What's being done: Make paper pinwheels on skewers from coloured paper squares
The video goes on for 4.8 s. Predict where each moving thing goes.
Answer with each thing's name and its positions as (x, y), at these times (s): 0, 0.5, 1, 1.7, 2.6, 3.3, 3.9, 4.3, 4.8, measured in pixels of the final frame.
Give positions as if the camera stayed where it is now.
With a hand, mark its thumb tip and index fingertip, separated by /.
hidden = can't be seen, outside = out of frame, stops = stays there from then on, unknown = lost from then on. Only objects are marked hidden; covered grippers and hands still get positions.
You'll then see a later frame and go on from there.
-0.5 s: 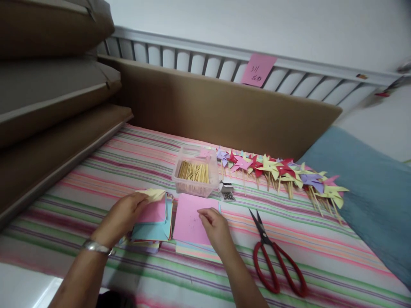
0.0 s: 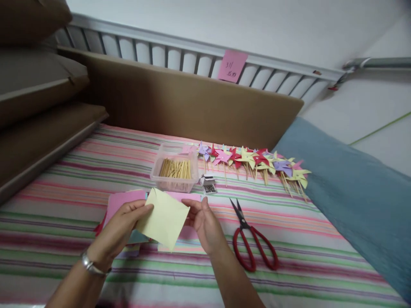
pale yellow paper square with diagonal cuts: (162, 218) (183, 213) (179, 210) (182, 206) (184, 204) (182, 211) (190, 197) (183, 199) (174, 201)
left hand: (154, 205)/(163, 205) (179, 210)/(184, 209) (177, 209)/(178, 205) (174, 206)/(177, 204) (169, 199)/(176, 203) (179, 213)/(180, 215) (174, 204)/(169, 192) (183, 213)/(186, 203) (171, 203)/(174, 197)
right hand: (205, 197)/(185, 200) (192, 206)/(190, 203) (184, 212)/(184, 207) (188, 209)/(187, 203) (192, 207)/(191, 199) (191, 209)/(189, 207) (198, 203)/(197, 207) (186, 217)/(180, 209) (197, 207)/(194, 203)

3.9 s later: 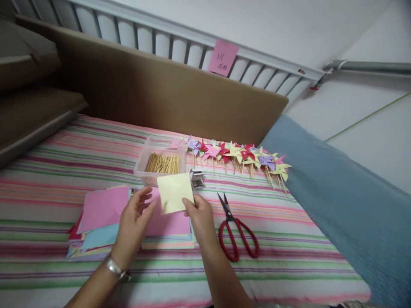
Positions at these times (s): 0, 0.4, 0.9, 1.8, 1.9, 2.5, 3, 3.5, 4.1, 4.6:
pale yellow paper square with diagonal cuts: (175, 192) (166, 195) (158, 197) (163, 201) (162, 201) (147, 196) (148, 195) (157, 200) (163, 204) (166, 204)
left hand: (158, 200)/(153, 188) (166, 209)/(171, 199) (155, 200)/(159, 192) (165, 202)/(165, 192) (162, 201)/(162, 191) (146, 194)/(147, 186) (147, 195)/(148, 186) (159, 200)/(159, 192) (162, 205)/(163, 203) (168, 206)/(170, 196)
right hand: (184, 198)/(183, 202) (170, 213)/(164, 206) (182, 202)/(179, 199) (173, 206)/(176, 191) (172, 207)/(173, 194) (165, 217)/(156, 211) (163, 220)/(153, 216) (164, 215)/(160, 216) (171, 209)/(168, 211) (173, 207)/(171, 209)

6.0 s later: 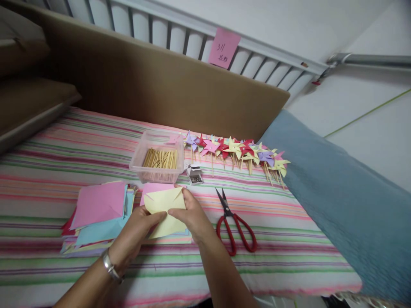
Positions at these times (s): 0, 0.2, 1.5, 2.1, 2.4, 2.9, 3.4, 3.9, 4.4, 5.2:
pale yellow paper square with diagonal cuts: (166, 210) (168, 207) (160, 202) (162, 199) (162, 199) (159, 202) (159, 202) (142, 194) (151, 197) (157, 206)
left hand: (169, 211)/(171, 201) (168, 208)/(170, 199) (162, 203)/(163, 194) (165, 204)/(166, 198) (166, 205)/(167, 197) (159, 200)/(163, 197) (158, 201)/(160, 197) (143, 193)/(145, 189) (151, 198)/(152, 196) (161, 206)/(161, 206)
right hand: (169, 211)/(173, 186) (170, 207)/(173, 189) (168, 207)/(167, 207) (169, 206)/(166, 208) (170, 206)/(167, 208) (171, 198)/(172, 193) (168, 201)/(169, 196) (162, 209)/(151, 206) (162, 211)/(157, 213) (165, 210)/(163, 212)

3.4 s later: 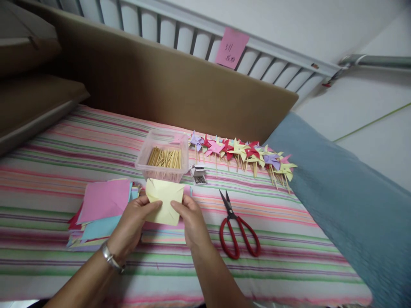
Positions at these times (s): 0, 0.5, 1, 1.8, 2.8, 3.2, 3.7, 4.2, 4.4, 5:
pale yellow paper square with diagonal cuts: (164, 201) (147, 193) (156, 196) (161, 205) (173, 222) (175, 217) (171, 206) (152, 198) (147, 195) (157, 202)
left hand: (163, 200)/(165, 196) (148, 192)/(150, 188) (156, 197)/(157, 195) (166, 206)/(166, 206) (171, 226)/(171, 227) (172, 215)/(170, 205) (173, 205)/(174, 201) (154, 196)/(154, 192) (148, 193)/(149, 191) (159, 200)/(159, 197)
right hand: (173, 201)/(173, 196) (167, 208)/(156, 205) (166, 210)/(161, 212) (169, 209)/(167, 211) (175, 222)/(171, 198) (177, 216)/(172, 197) (172, 205)/(175, 192) (179, 203)/(178, 190) (170, 210)/(160, 204) (166, 211)/(163, 212)

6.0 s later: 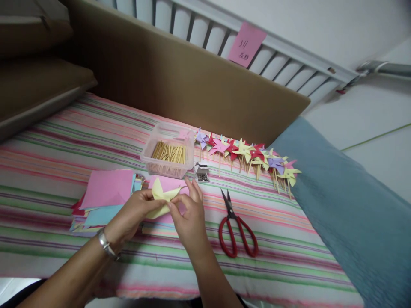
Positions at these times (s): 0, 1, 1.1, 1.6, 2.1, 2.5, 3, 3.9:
pale yellow paper square with diagonal cuts: (164, 199) (179, 208) (179, 203) (172, 198) (160, 194) (156, 191) (156, 193) (164, 198)
left hand: (169, 200)/(171, 196) (178, 209)/(175, 194) (177, 202)/(171, 183) (175, 199)/(177, 193) (162, 193)/(161, 190) (158, 190)/(158, 188) (158, 191)/(158, 189) (169, 200)/(169, 195)
right hand: (172, 203)/(171, 205) (183, 210)/(179, 193) (183, 204)/(182, 190) (174, 199)/(178, 187) (173, 204)/(177, 183) (169, 205)/(169, 185) (168, 208)/(163, 209) (171, 203)/(171, 205)

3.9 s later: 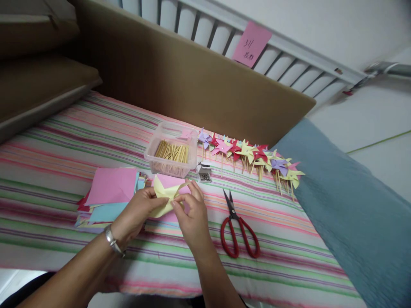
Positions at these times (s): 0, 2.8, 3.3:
right hand: (175, 201)/(174, 204) (197, 172)/(200, 172) (201, 175)/(200, 174)

